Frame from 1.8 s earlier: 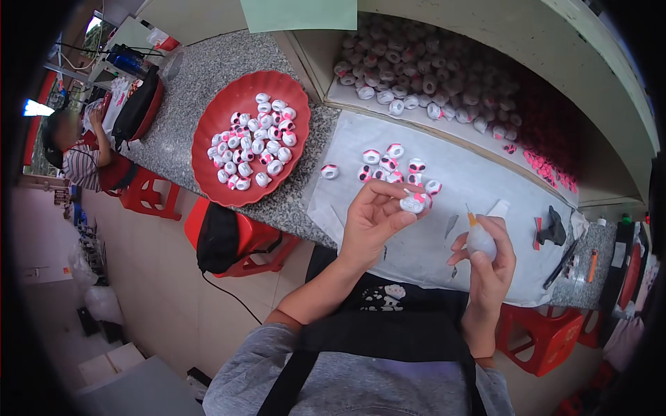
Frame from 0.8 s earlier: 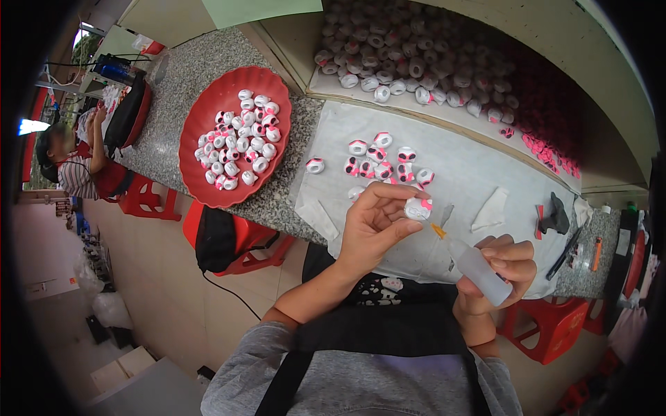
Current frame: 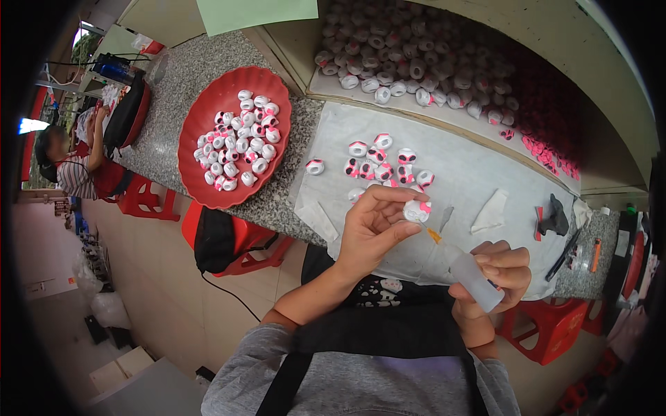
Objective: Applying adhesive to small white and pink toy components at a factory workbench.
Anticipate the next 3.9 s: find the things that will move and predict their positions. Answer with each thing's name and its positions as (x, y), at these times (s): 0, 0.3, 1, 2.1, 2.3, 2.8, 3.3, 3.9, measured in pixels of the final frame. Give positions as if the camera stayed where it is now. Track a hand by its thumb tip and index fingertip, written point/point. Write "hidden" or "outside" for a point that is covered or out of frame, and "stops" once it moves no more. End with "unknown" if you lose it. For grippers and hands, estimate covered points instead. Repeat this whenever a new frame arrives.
translucent glue bottle with orange nozzle: (473, 280) (474, 282) (475, 284) (484, 275) (528, 223) (519, 131) (477, 238) (472, 227)
white and pink toy head: (417, 211) (418, 212) (422, 215) (413, 213) (376, 194) (372, 192) (428, 230) (426, 229)
left hand: (417, 230)/(408, 196) (417, 232)/(409, 199) (419, 233)/(415, 200) (413, 230)/(412, 204) (384, 213)/(374, 182) (377, 211)/(365, 179) (423, 249)/(426, 213) (425, 250)/(423, 214)
right hand: (440, 296)/(486, 274) (441, 296)/(487, 277) (444, 295)/(490, 277) (459, 282)/(500, 265) (513, 223)/(537, 205) (517, 136)/(519, 119) (453, 233)/(455, 224) (440, 226)/(446, 221)

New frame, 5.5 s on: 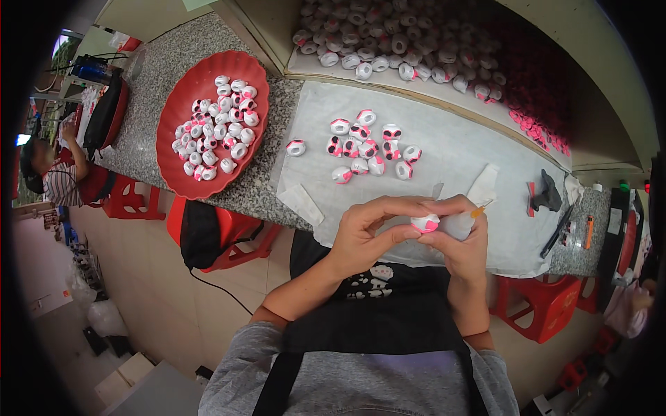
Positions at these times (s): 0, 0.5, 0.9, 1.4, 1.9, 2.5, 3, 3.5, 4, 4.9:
translucent glue bottle with orange nozzle: (458, 225) (457, 226) (455, 230) (474, 219) (495, 233) (486, 221) (481, 223) (508, 232) (484, 272) (481, 276)
white and pink toy head: (425, 222) (424, 223) (421, 224) (402, 201) (385, 181) stops
white and pink toy head: hidden hidden hidden hidden hidden (420, 146) (406, 193) (407, 196) (417, 209) (419, 208)
left hand: (413, 232)/(420, 209) (414, 234)/(424, 212) (412, 235)/(421, 214) (395, 206)/(403, 192) (474, 89)/(476, 82) (426, 164)/(421, 139) (406, 206)/(416, 180) (404, 214)/(404, 182) (413, 227)/(410, 193) (416, 227)/(414, 195)
right hand: (419, 239)/(431, 208) (422, 237)/(430, 209) (421, 236)/(426, 211) (449, 221)/(453, 194) (470, 230)/(478, 221) (461, 219)/(474, 205) (472, 233)/(485, 200) (501, 241)/(519, 220) (454, 284)/(500, 261) (451, 290)/(495, 267)

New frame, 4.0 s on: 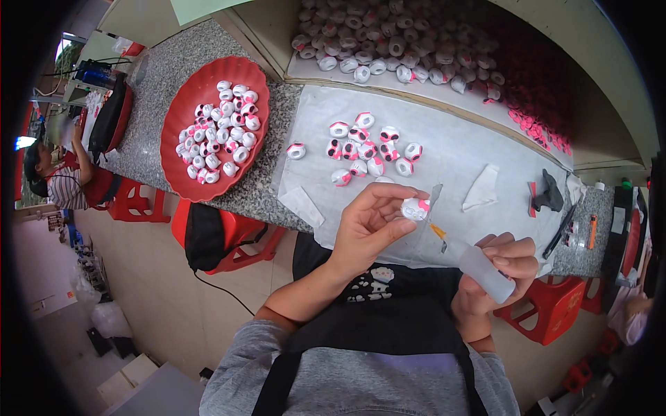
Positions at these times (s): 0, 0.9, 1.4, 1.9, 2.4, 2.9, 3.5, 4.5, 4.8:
translucent glue bottle with orange nozzle: (483, 272) (480, 276) (481, 278) (479, 277) (477, 276) (476, 273) (475, 275) (498, 117) (494, 197)
white and pink toy head: (415, 209) (417, 208) (419, 212) (416, 213) (415, 209) (419, 212) (420, 213) (364, 179) (396, 197)
left hand: (412, 227)/(409, 193) (415, 228)/(413, 195) (416, 231)/(414, 198) (415, 231)/(413, 198) (412, 228)/(411, 195) (414, 230)/(414, 199) (412, 228)/(418, 205) (368, 195)/(358, 166) (396, 214)/(394, 183)

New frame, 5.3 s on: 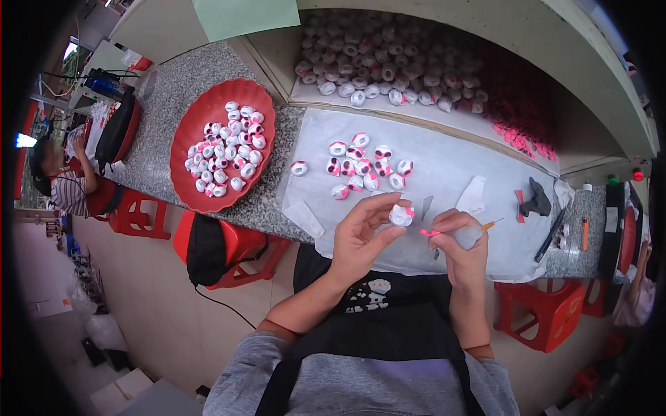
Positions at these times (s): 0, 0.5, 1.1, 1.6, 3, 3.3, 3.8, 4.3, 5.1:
translucent glue bottle with orange nozzle: (468, 236) (463, 233) (452, 242) (451, 242) (449, 242) (449, 234) (448, 232) (465, 229) (466, 232)
white and pink toy head: (402, 215) (413, 225) (415, 230) (421, 245) (420, 241) (421, 233) (421, 231) (386, 192) (372, 202)
small pink toy face piece: (429, 233) (420, 236) (420, 234) (426, 249) (424, 244) (426, 237) (425, 235) hidden hidden
left hand: (401, 232)/(398, 199) (404, 238)/(413, 216) (409, 240)/(412, 218) (415, 256)/(417, 239) (412, 254)/(416, 234) (414, 248)/(420, 228) (413, 245)/(419, 228) (386, 206)/(394, 191) (464, 87)/(475, 68)
right hand: (432, 238)/(439, 230) (429, 238)/(436, 232) (423, 244)/(436, 222) (419, 258)/(427, 235) (419, 254)/(421, 232) (422, 245)/(425, 226) (423, 242)/(424, 223) (442, 229)/(443, 211) (443, 230)/(448, 217)

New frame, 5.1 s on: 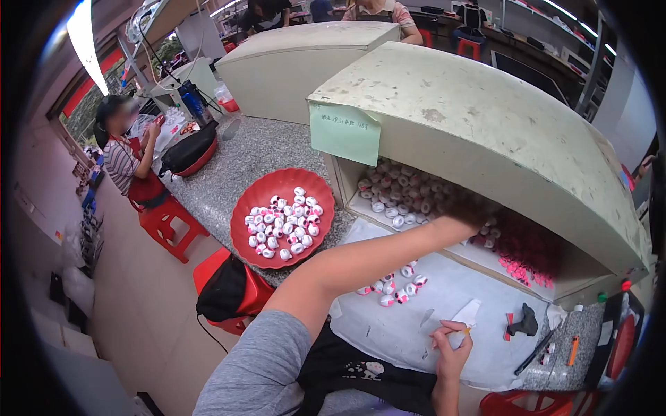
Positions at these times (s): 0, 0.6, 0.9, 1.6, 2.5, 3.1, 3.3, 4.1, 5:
translucent glue bottle with orange nozzle: (456, 339) (452, 330) (452, 323) (451, 325) (455, 331) (469, 338) (456, 348) (443, 353) (443, 355)
white and pink toy head: hidden (401, 301) (392, 299) (404, 303) (411, 303) (411, 310) (412, 310) hidden (416, 315)
left hand: (483, 223)/(496, 207) (408, 313)/(413, 303) (400, 308)/(408, 297) (401, 311)/(406, 297) (408, 314)/(412, 294) (408, 320)/(410, 299) (408, 321)/(411, 300) unknown
right hand: (437, 335)/(444, 325) (446, 335)/(460, 315) (450, 326)/(454, 309) (451, 330)/(461, 317) (456, 335)/(465, 324) (461, 340)/(479, 331) (443, 350)/(468, 344) (419, 359)/(455, 348) (420, 361)/(457, 354)

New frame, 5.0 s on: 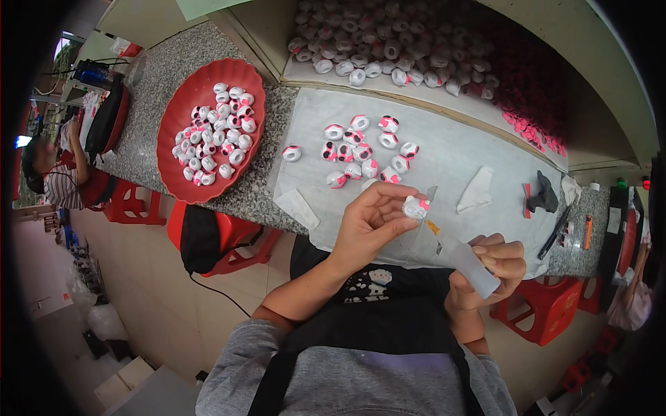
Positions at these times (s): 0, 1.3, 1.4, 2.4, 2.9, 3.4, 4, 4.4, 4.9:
translucent glue bottle with orange nozzle: (469, 267) (498, 230) (501, 222) (509, 183) (467, 222) (458, 225) (456, 233) (456, 230) (454, 226)
white and pink toy head: (416, 206) (389, 188) (385, 184) (386, 187) (414, 204) (415, 211) (420, 230) (421, 227) (419, 219)
small pink toy face piece: hidden hidden hidden (471, 167) (420, 219) (416, 217) (425, 234) (426, 232) (423, 223)
left hand: (413, 225)/(412, 193) (395, 208)/(389, 177) (387, 202)/(378, 171) (384, 204)/(377, 176) (406, 220)/(410, 196) (410, 228)/(410, 201) (410, 241)/(412, 223) (410, 241)/(416, 219) (409, 233)/(412, 210)
right hand: (442, 282)/(487, 261) (479, 232)/(510, 227) (485, 220)/(513, 215) (477, 175)/(482, 171) (431, 221)/(439, 215) (422, 224)/(438, 211) (418, 243)/(423, 217) (420, 241)/(423, 213) (422, 232)/(420, 205)

